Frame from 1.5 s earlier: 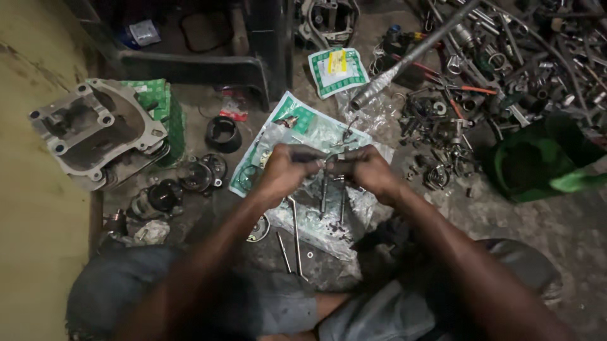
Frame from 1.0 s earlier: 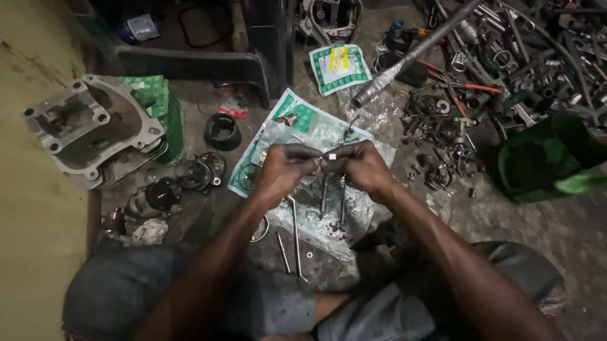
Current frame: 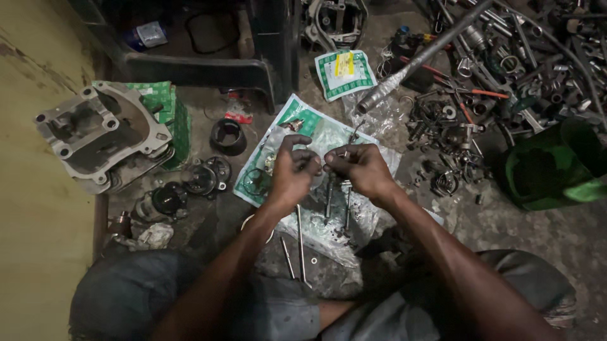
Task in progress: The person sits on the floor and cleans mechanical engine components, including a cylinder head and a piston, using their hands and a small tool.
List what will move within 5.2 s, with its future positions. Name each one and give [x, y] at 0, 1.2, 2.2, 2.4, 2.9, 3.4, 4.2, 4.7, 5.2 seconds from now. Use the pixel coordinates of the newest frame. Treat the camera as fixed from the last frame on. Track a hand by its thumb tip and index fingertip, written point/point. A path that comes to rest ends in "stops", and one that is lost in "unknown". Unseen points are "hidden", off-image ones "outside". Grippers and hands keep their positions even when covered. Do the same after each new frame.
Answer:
left hand: [318, 161]/[308, 141] [309, 171]/[319, 158] [319, 172]/[316, 162] [318, 174]/[317, 158] [323, 168]/[319, 155] [324, 161]/[321, 155] [320, 163]/[310, 147] [321, 166]/[313, 152] [319, 176]/[319, 153]
right hand: [329, 159]/[326, 159] [324, 174]/[317, 162] [338, 160]/[330, 154] [341, 156]/[328, 153] [335, 157]/[327, 157] [330, 157]/[331, 160] [329, 161]/[326, 155] [328, 165]/[323, 159] [330, 172]/[326, 168]

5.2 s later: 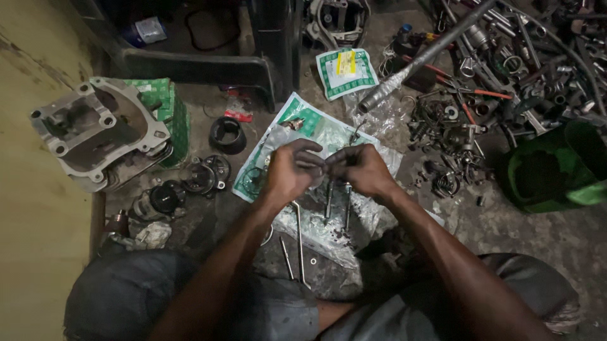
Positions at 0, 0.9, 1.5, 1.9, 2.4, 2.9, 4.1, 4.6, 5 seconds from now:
left hand: [321, 175]/[322, 152] [298, 172]/[300, 161] [296, 187]/[291, 168] [293, 183]/[306, 158] [294, 185]/[303, 168] [305, 167]/[304, 162] [309, 157]/[306, 156] [325, 166]/[325, 161] [325, 174]/[326, 166]
right hand: [332, 171]/[328, 167] [314, 162]/[318, 156] [311, 174]/[311, 166] [343, 167]/[342, 161] [338, 171]/[334, 166] [336, 173]/[335, 166] [341, 167]/[337, 162] [335, 169]/[333, 161] [336, 173]/[333, 166]

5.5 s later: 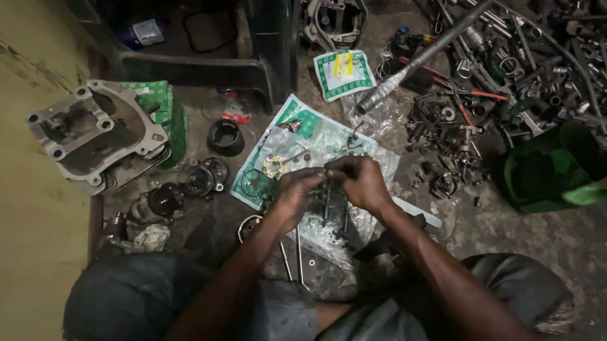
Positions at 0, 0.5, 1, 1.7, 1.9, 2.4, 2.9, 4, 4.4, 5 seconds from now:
left hand: [321, 176]/[326, 173] [322, 178]/[328, 180] [324, 182]/[326, 177] [320, 186]/[325, 176] [287, 160]/[286, 154] [297, 189]/[301, 180] [303, 164]/[299, 161] [314, 181]/[318, 183] [314, 174]/[316, 171] [321, 177]/[322, 170]
right hand: [333, 175]/[327, 169] [333, 185]/[325, 177] [331, 182]/[329, 179] [340, 175]/[333, 167] [343, 163]/[341, 160] [339, 179]/[332, 173] [330, 179]/[328, 174] [332, 179]/[327, 178] [325, 177]/[324, 168] [329, 170]/[331, 167]

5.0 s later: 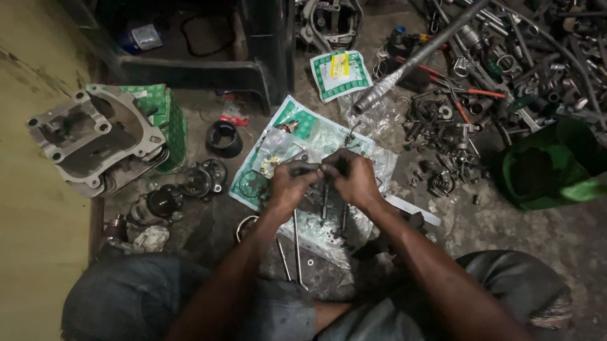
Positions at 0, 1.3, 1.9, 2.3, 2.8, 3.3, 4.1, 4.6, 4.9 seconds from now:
round metal motor end cap: [251, 231] [251, 231] [251, 231] [251, 231] [251, 226] [250, 151] [248, 153] [252, 155] [259, 155]
carbon brush lead with terminal bolt: [295, 156] [295, 156] [295, 156] [295, 156] [295, 156] hidden hidden [309, 153] [315, 145]
left hand: [318, 177]/[319, 169] [314, 178]/[315, 175] [287, 151]/[291, 148] [281, 172]/[281, 159] [265, 236]/[260, 218] [243, 128]/[251, 133] [246, 133]/[254, 137] [249, 135]/[259, 140] [248, 136]/[264, 140]
right hand: [326, 169]/[328, 166] [325, 182]/[322, 172] [328, 190]/[328, 184] [333, 194]/[328, 186] [333, 197]/[329, 188] [322, 187]/[314, 171] [311, 153]/[307, 147] [319, 152]/[317, 149] [334, 142]/[330, 146]

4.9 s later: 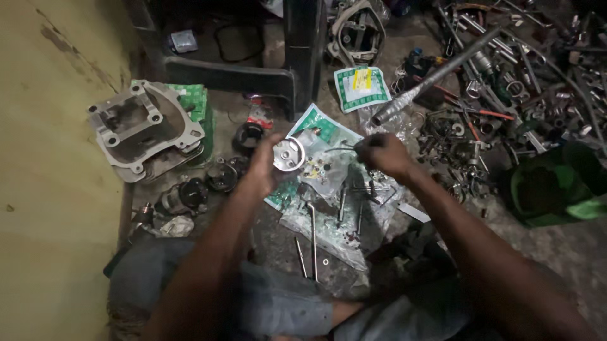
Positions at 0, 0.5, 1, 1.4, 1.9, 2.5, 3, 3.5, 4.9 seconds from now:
round metal motor end cap: [288, 154] [310, 183] [316, 197] [307, 189] [287, 163] [290, 165] [310, 182] [318, 192] [326, 183]
carbon brush lead with terminal bolt: [341, 149] [370, 160] [349, 160] [328, 155] [292, 136] [296, 137] [323, 143] [338, 151] [364, 151]
left hand: [280, 136]/[294, 141] [316, 153]/[321, 159] [345, 175]/[343, 161] [326, 166]/[328, 165] [285, 135]/[287, 132] [291, 135]/[298, 135] [319, 155]/[326, 151] [337, 164]/[342, 160] [318, 177]/[331, 157]
right hand: [360, 148]/[355, 151] [379, 160]/[368, 158] [349, 170]/[346, 167] [344, 166]/[345, 163] [321, 182]/[318, 171] [312, 174]/[312, 161] [348, 169]/[345, 160] [350, 172]/[348, 155] [367, 156]/[360, 148]

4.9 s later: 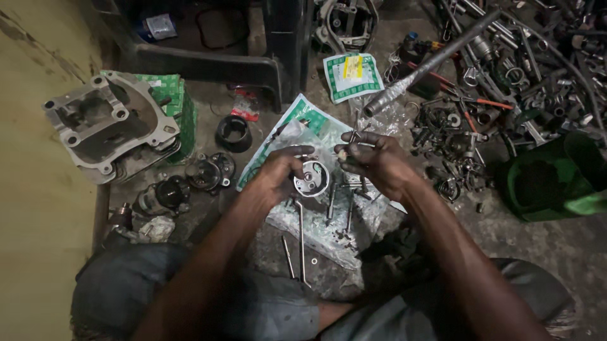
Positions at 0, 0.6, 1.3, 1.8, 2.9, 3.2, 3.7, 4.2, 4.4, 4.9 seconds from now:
round metal motor end cap: [311, 178] [310, 161] [319, 173] [320, 174] [311, 152] [312, 144] [319, 144] [328, 140] [327, 137] [326, 134]
carbon brush lead with terminal bolt: [349, 144] [339, 156] hidden hidden hidden [298, 149] [298, 150] [305, 155] [308, 156] [307, 143]
left hand: [302, 173]/[316, 150] [308, 170]/[310, 140] [315, 186]/[328, 153] [319, 202]/[333, 151] [307, 166]/[318, 145] [307, 160]/[316, 143] [318, 170]/[327, 128] [324, 174]/[328, 117] [331, 173]/[324, 114] [338, 168]/[319, 120]
right hand: [353, 149]/[346, 140] [343, 158]/[335, 154] [341, 189]/[314, 170] [345, 190]/[320, 165] [331, 172]/[330, 167] [328, 173]/[328, 162] [333, 161]/[327, 152] [331, 164]/[325, 149] [331, 164]/[329, 142] [335, 156]/[333, 128]

